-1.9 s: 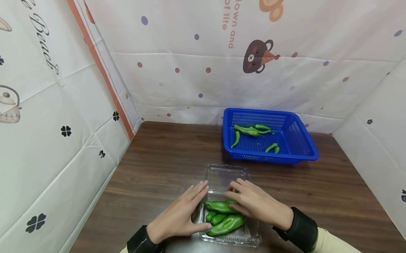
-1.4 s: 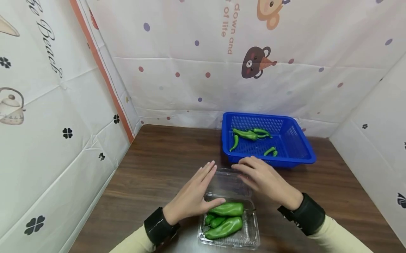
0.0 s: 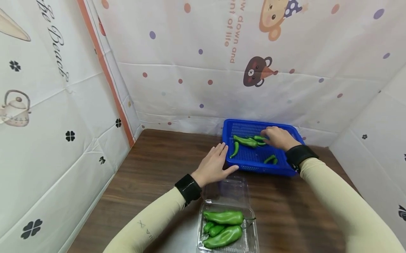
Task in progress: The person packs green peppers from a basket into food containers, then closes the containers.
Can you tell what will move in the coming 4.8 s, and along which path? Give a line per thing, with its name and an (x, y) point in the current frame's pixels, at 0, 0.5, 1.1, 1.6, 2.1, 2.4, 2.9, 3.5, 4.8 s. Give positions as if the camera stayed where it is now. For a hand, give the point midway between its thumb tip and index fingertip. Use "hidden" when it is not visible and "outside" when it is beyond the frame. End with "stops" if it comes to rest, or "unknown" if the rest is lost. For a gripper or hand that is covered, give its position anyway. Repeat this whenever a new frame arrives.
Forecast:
pair of green peppers: (259, 140) (258, 139) (257, 139) (254, 141) (253, 143) (253, 142) (253, 137) (256, 139) (240, 174)
right hand: (265, 140) (265, 141) (261, 144) (259, 148) (259, 149) (261, 149) (262, 143) (264, 146) (247, 183)

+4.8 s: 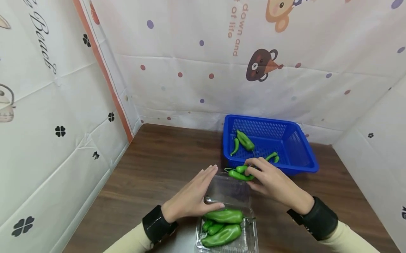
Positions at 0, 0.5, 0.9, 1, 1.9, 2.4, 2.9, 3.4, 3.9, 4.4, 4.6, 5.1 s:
pair of green peppers: (242, 174) (237, 188) (234, 196) (234, 197) (226, 223) (222, 235) (223, 238) (222, 238) (223, 239) (228, 242) stops
left hand: (222, 188) (216, 200) (213, 209) (212, 209) (209, 222) (208, 224) (207, 223) (207, 222) (208, 223) (210, 214) (214, 198) (224, 162)
right hand: (249, 182) (243, 195) (241, 205) (240, 207) (232, 232) (229, 244) (230, 245) (228, 238) (228, 241) (235, 201) (238, 168) (239, 141)

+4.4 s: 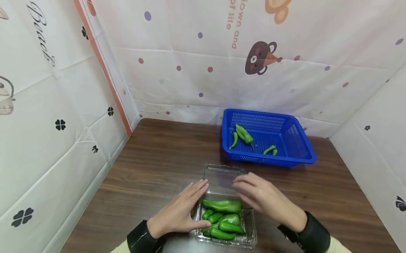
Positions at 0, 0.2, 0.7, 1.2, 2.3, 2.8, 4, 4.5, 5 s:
slim curved green pepper: (235, 140) (235, 140) (235, 140) (235, 140) (234, 142) (234, 142) (243, 135) (248, 138) (246, 150)
left hand: (210, 206) (214, 191) (223, 155) (228, 146) (230, 143) (229, 144) (226, 148) (223, 156) (222, 164)
right hand: (235, 193) (238, 161) (238, 135) (235, 131) (234, 139) (234, 141) (244, 135) (246, 139) (243, 151)

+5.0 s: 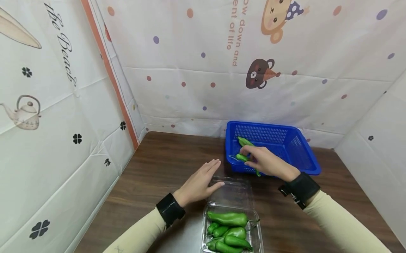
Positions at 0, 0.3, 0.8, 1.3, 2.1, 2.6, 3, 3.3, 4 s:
slim curved green pepper: (247, 160) (245, 171) (242, 190) (239, 205) (231, 223) (228, 227) (228, 227) (228, 227) (232, 230)
left hand: (223, 174) (223, 181) (221, 195) (218, 208) (216, 226) (216, 228) (217, 230) (217, 230) (218, 209)
right hand: (244, 161) (241, 172) (240, 193) (235, 209) (227, 228) (225, 234) (226, 235) (226, 235) (229, 219)

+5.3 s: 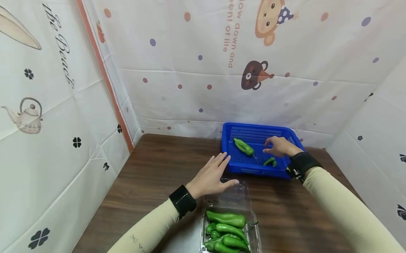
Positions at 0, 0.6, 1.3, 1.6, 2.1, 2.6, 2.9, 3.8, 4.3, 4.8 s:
pair of small green peppers: (271, 162) (271, 162) (268, 159) (268, 157) (269, 157) (268, 153) (267, 153) (264, 149) (263, 142) (257, 139)
right hand: (267, 151) (271, 159) (268, 162) (267, 162) (267, 161) (267, 157) (268, 155) (269, 152) (268, 146) (261, 144)

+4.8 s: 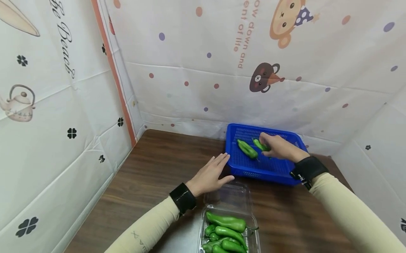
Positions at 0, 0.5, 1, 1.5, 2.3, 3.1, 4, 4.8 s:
pair of small green peppers: (261, 145) (255, 158) (249, 174) (244, 193) (237, 230) (235, 239) hidden (234, 243)
left hand: (233, 168) (234, 175) (233, 185) (230, 200) (224, 218) (219, 235) stops
right hand: (265, 151) (259, 165) (251, 182) (246, 202) (237, 237) (237, 249) unknown

